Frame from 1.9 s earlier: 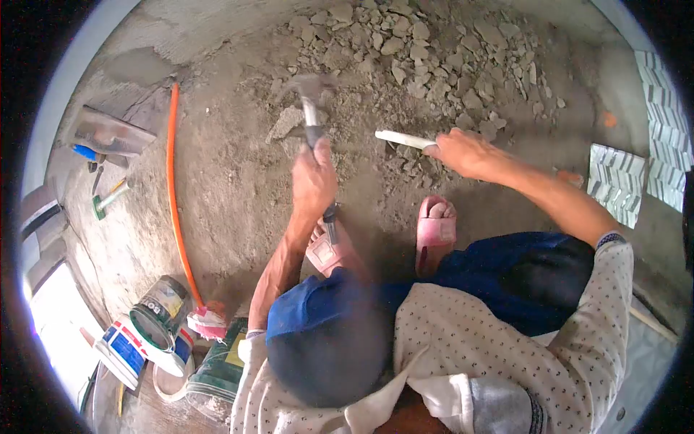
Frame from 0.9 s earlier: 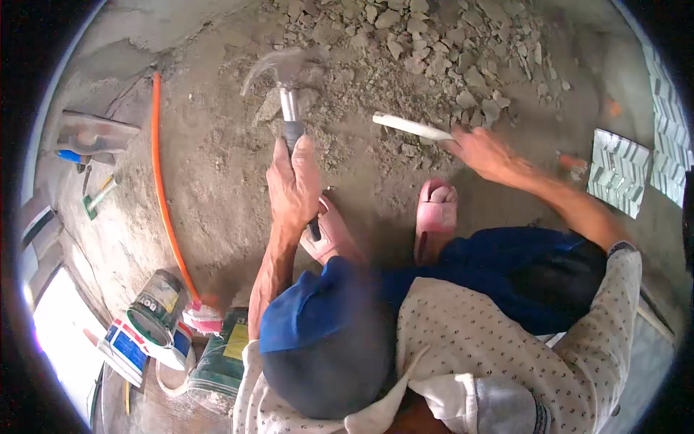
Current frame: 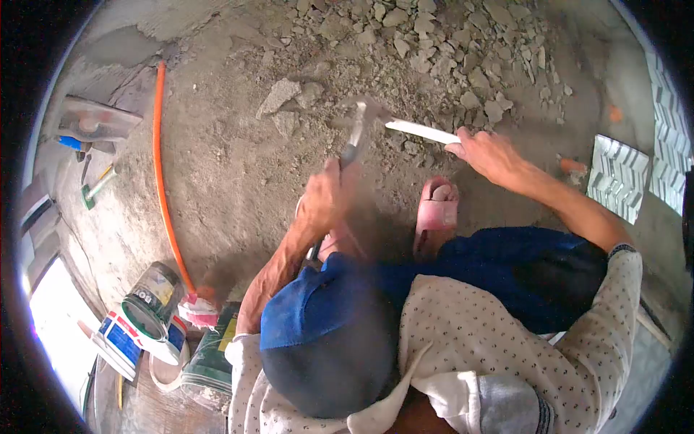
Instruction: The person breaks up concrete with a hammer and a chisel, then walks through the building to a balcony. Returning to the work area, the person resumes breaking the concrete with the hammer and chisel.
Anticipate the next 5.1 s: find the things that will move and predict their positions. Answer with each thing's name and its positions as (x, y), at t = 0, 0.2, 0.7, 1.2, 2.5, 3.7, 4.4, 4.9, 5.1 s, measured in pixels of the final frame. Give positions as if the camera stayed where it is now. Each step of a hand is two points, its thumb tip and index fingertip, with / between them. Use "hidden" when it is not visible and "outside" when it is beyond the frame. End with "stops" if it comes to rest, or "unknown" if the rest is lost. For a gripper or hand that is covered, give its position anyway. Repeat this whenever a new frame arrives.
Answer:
claw hammer with gray grip: (348, 155) (300, 132) (329, 144) (351, 162) (336, 159) (319, 134) (351, 154) (358, 153) (333, 126)
chisel with white handle: (425, 131) (425, 133) (426, 132) (428, 133) (416, 100) (410, 112) (417, 115) (433, 106) (446, 76)
left hand: (348, 170)/(334, 171) (321, 143)/(314, 153) (337, 156)/(328, 166) (343, 176)/(333, 172) (339, 173)/(334, 175) (328, 145)/(323, 155) (353, 157)/(342, 163) (362, 165)/(350, 163) (344, 140)/(331, 145)
right hand: (452, 147)/(466, 139) (454, 152)/(471, 144) (454, 150)/(471, 144) (450, 147)/(467, 139) (444, 114)/(465, 121) (436, 127)/(456, 122) (442, 132)/(459, 121) (457, 119)/(477, 117) (471, 99)/(488, 102)

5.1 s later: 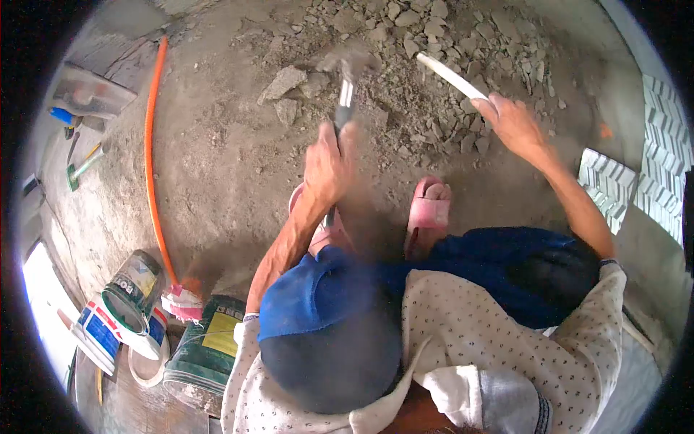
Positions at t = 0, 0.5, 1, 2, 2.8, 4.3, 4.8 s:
claw hammer with gray grip: (342, 117) (353, 147) (247, 118) (238, 91) (257, 98) (292, 88) (273, 102)
chisel with white handle: (455, 80) (420, 89) (394, 105) (387, 103) (385, 104) (393, 102) (382, 82)
left hand: (353, 132)/(337, 136) (359, 148)/(347, 163) (263, 128)/(269, 142) (259, 90)/(259, 104) (267, 105)/(263, 122) (308, 101)/(289, 107) (278, 111)/(276, 130)
right hand: (478, 105)/(492, 109) (447, 111)/(458, 120) (422, 129)/(435, 124) (415, 121)/(430, 117) (412, 122)/(431, 122) (414, 118)/(434, 119) (405, 105)/(421, 108)

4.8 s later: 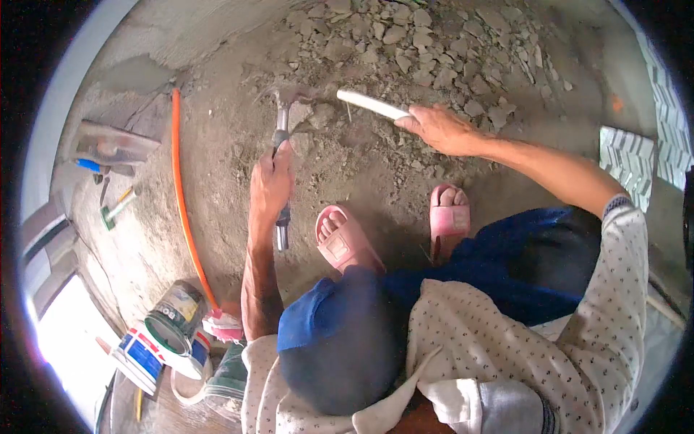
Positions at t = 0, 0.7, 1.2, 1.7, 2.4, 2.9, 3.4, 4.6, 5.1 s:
claw hammer with gray grip: (281, 141) (297, 148) (288, 148) (277, 150) (307, 167) (289, 160) (244, 123) (311, 165) (298, 156)
chisel with white handle: (376, 105) (377, 119) (371, 122) (368, 120) (365, 122) (359, 120) (365, 117) (381, 128) (380, 125)
left hand: (286, 149)/(289, 165) (301, 156)/(288, 165) (293, 160)/(285, 167) (284, 158)/(281, 172) (312, 171)/(306, 179) (294, 168)/(288, 179) (257, 128)/(262, 141) (313, 172)/(306, 184) (301, 163)/(293, 170)
right hand: (400, 124)/(418, 123) (409, 135)/(423, 125) (400, 135)/(413, 121) (397, 133)/(411, 122) (390, 135)/(408, 125) (382, 131)/(403, 124) (393, 126)/(410, 121) (408, 142)/(422, 132) (408, 140)/(422, 130)

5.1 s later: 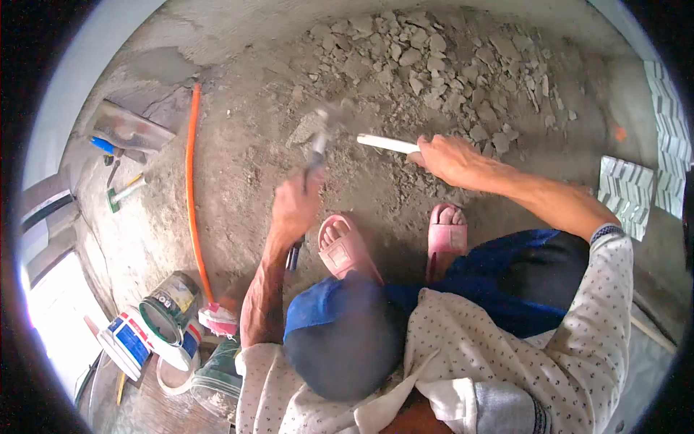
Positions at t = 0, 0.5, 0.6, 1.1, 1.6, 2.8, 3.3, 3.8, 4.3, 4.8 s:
claw hammer with gray grip: (312, 164) (301, 152) (263, 143) (267, 148) (309, 163) (396, 99) (415, 105) (405, 134) (391, 138) (404, 134)
chisel with white handle: (390, 143) (392, 145) (392, 145) (390, 145) (383, 141) (430, 157) (420, 156) (431, 155) stops
left hand: (315, 171)/(306, 177) (307, 162)/(301, 172) (282, 146)/(289, 155) (288, 146)/(294, 156) (315, 161)/(313, 172) (401, 117)/(378, 115) (421, 119)/(402, 113) (407, 136)/(387, 126) (392, 150)/(377, 137) (410, 143)/(386, 139)
right hand: (414, 159)/(429, 151) (424, 158)/(433, 159) (427, 161)/(436, 159) (425, 160)/(433, 157) (416, 152)/(420, 150) (440, 194)/(445, 179) (436, 194)/(434, 174) (442, 185)/(447, 182) (443, 183)/(445, 191) (443, 183)/(448, 190)

